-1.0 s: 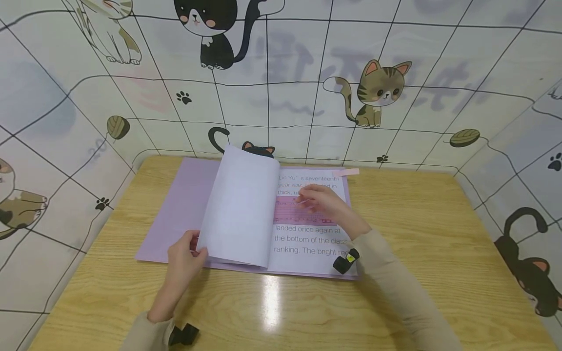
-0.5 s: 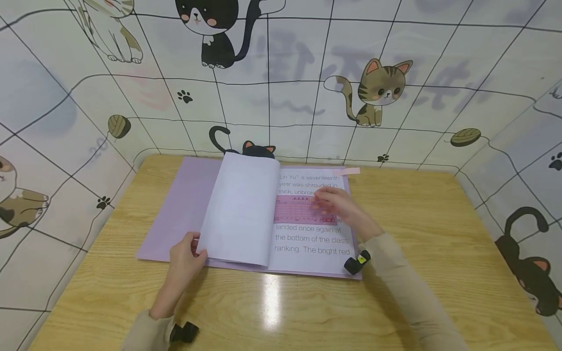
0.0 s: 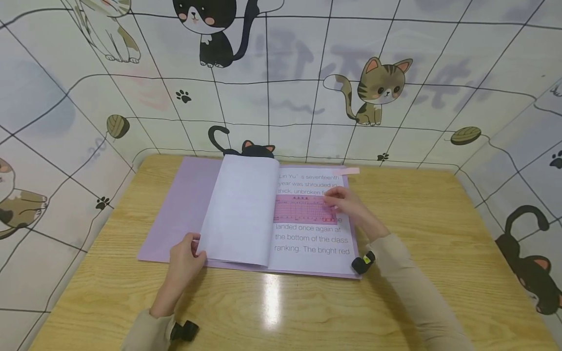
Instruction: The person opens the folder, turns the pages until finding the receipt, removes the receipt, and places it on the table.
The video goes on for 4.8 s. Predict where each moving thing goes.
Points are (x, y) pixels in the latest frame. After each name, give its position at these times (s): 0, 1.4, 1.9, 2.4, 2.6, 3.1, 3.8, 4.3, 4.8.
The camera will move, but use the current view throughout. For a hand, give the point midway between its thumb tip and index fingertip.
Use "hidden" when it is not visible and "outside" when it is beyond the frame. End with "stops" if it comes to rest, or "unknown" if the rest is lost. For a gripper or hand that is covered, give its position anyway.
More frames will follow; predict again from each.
pink paper receipt: (305, 210) (304, 211) (304, 210) (307, 208) (314, 207) (323, 207) (344, 213) (366, 220) (386, 227)
right hand: (328, 198) (327, 205) (326, 205) (330, 200) (336, 199) (347, 201) (369, 208) (389, 216) (409, 223)

